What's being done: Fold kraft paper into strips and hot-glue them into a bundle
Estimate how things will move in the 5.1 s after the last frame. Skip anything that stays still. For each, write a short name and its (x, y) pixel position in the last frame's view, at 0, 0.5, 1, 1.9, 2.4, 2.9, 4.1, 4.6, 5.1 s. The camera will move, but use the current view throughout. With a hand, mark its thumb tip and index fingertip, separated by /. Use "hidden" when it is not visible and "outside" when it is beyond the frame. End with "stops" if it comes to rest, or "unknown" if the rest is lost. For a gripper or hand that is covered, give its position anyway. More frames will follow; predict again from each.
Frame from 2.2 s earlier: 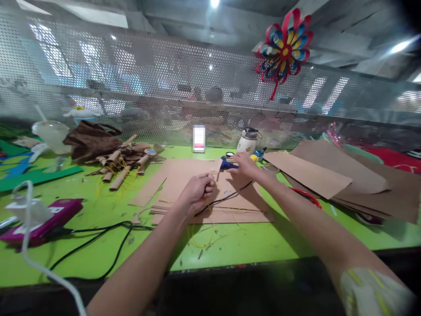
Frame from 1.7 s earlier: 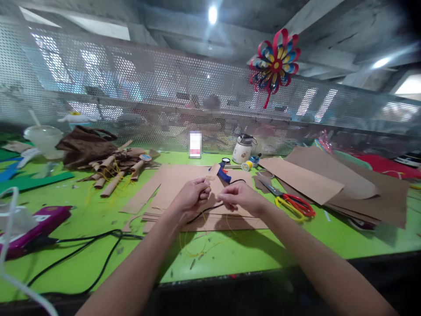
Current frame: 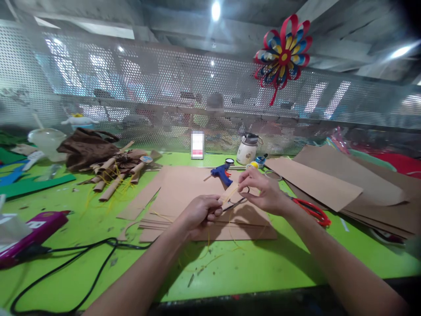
folded kraft paper strip with yellow string: (230, 193) (234, 200) (239, 205) (240, 208) (237, 210) (236, 206) (237, 200) (236, 200) (235, 195)
left hand: (225, 204)/(225, 205) (228, 210)/(230, 210) (229, 215)/(234, 215) (230, 214)/(231, 216) (230, 215)/(233, 217) (230, 212)/(227, 218) (234, 205)/(232, 217) (233, 203)/(231, 214) (232, 200)/(232, 208)
right hand: (244, 193)/(239, 193) (248, 196)/(244, 197) (253, 198)/(252, 197) (263, 195)/(263, 199) (249, 205)/(248, 207) (249, 205)/(243, 206) (249, 196)/(249, 198) (251, 189)/(253, 192) (253, 197)/(252, 202)

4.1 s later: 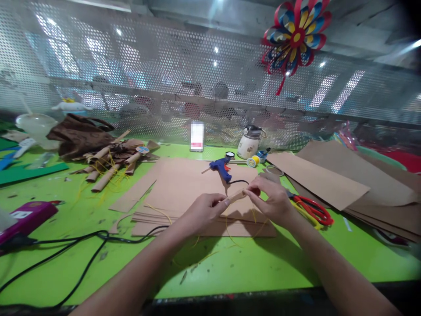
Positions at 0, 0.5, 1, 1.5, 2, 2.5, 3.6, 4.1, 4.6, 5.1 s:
folded kraft paper strip with yellow string: (236, 197) (235, 197) (234, 191) (235, 193) (236, 198) (235, 201) (233, 202) (232, 201) (233, 205) (238, 177)
left hand: (232, 202)/(230, 214) (231, 200)/(228, 210) (230, 196)/(230, 204) (231, 197)/(230, 205) (232, 201)/(233, 206) (232, 204)/(229, 212) (231, 206)/(228, 218) (231, 204)/(226, 214) (235, 209)/(232, 209) (202, 181)/(202, 170)
right hand: (248, 192)/(249, 195) (252, 185)/(253, 188) (253, 193)/(252, 199) (255, 194)/(252, 195) (244, 194)/(239, 183) (242, 194)/(238, 186) (241, 196)/(234, 189) (242, 197)/(237, 190) (238, 206)/(237, 206) (249, 183)/(247, 187)

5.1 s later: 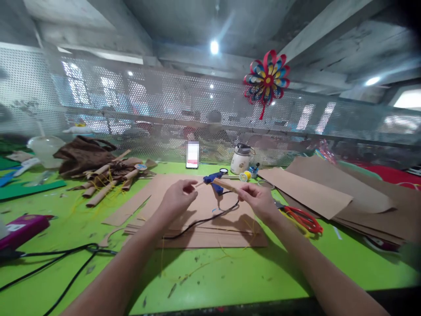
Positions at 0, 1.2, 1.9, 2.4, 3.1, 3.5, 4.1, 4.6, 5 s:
folded kraft paper strip with yellow string: (228, 186) (217, 197) (220, 214) (219, 214) (223, 211) (223, 210) (221, 210) (221, 210) (219, 214)
left hand: (196, 191)/(196, 182) (219, 197)/(226, 204) (224, 207)/(226, 216) (222, 209)/(220, 227) (221, 215)/(222, 226) (226, 214)/(220, 227) (219, 215)/(218, 228) (220, 212)/(216, 228) (220, 210)/(221, 226)
right hand: (238, 191)/(237, 195) (218, 215)/(219, 221) (235, 200)/(229, 197) (229, 202)/(226, 195) (231, 204)/(228, 199) (230, 207)/(225, 200) (229, 203)/(223, 199) stops

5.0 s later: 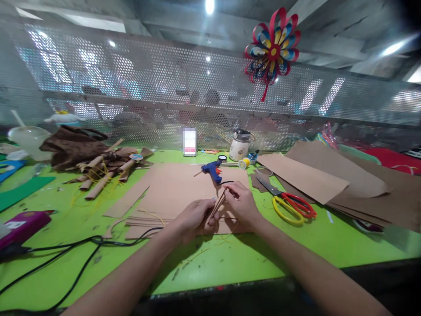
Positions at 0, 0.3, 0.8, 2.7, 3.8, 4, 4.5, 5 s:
blue hot glue gun: (212, 169) (212, 169) (212, 169) (212, 169) (249, 156) (246, 168) (252, 178) (253, 179)
folded kraft paper strip with yellow string: (217, 205) (216, 208) (215, 208) (189, 178) (190, 182) (194, 187) (203, 194) (203, 193)
left hand: (218, 202)/(218, 217) (219, 203)/(220, 216) (219, 207)/(222, 215) (187, 181)/(194, 174) (189, 184)/(197, 178) (193, 186)/(201, 182) (203, 193)/(211, 192) (201, 192)/(210, 191)

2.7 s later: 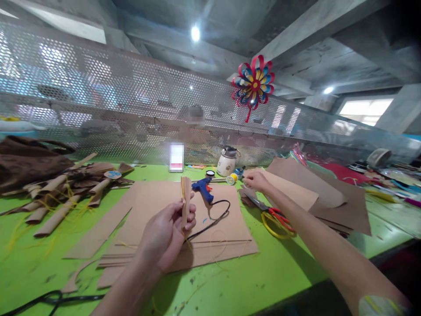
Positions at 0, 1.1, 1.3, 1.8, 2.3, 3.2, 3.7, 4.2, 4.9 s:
blue hot glue gun: (202, 187) (242, 176) (241, 188) (247, 197) (249, 198) (240, 200) stops
folded kraft paper strip with yellow string: (185, 202) (186, 205) (190, 210) (202, 218) (200, 217) (206, 221) stops
left hand: (184, 206)/(191, 196) (185, 207)/(192, 201) (189, 210)/(197, 204) (201, 217)/(210, 215) (199, 216)/(208, 214) (206, 220)/(215, 225) (204, 220)/(215, 222) (205, 221)/(213, 227) (206, 220)/(213, 225)

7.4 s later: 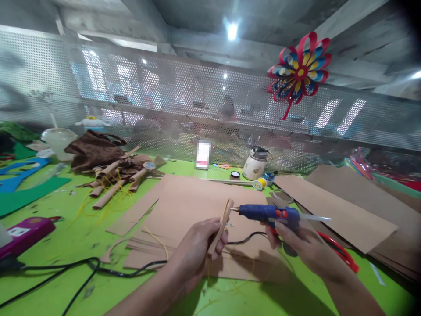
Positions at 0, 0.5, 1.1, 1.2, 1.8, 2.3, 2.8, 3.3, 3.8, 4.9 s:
blue hot glue gun: (272, 216) (268, 218) (265, 222) (265, 222) (266, 221) (265, 223) (266, 221) (270, 212) (270, 211) (269, 215)
right hand: (274, 225)/(275, 247) (271, 226)/(275, 249) (268, 231)/(276, 252) (269, 230)/(277, 253) (269, 232)/(279, 252) (269, 233)/(275, 250) (268, 230)/(274, 247) (270, 223)/(273, 236) (271, 222)/(272, 234) (270, 225)/(272, 237)

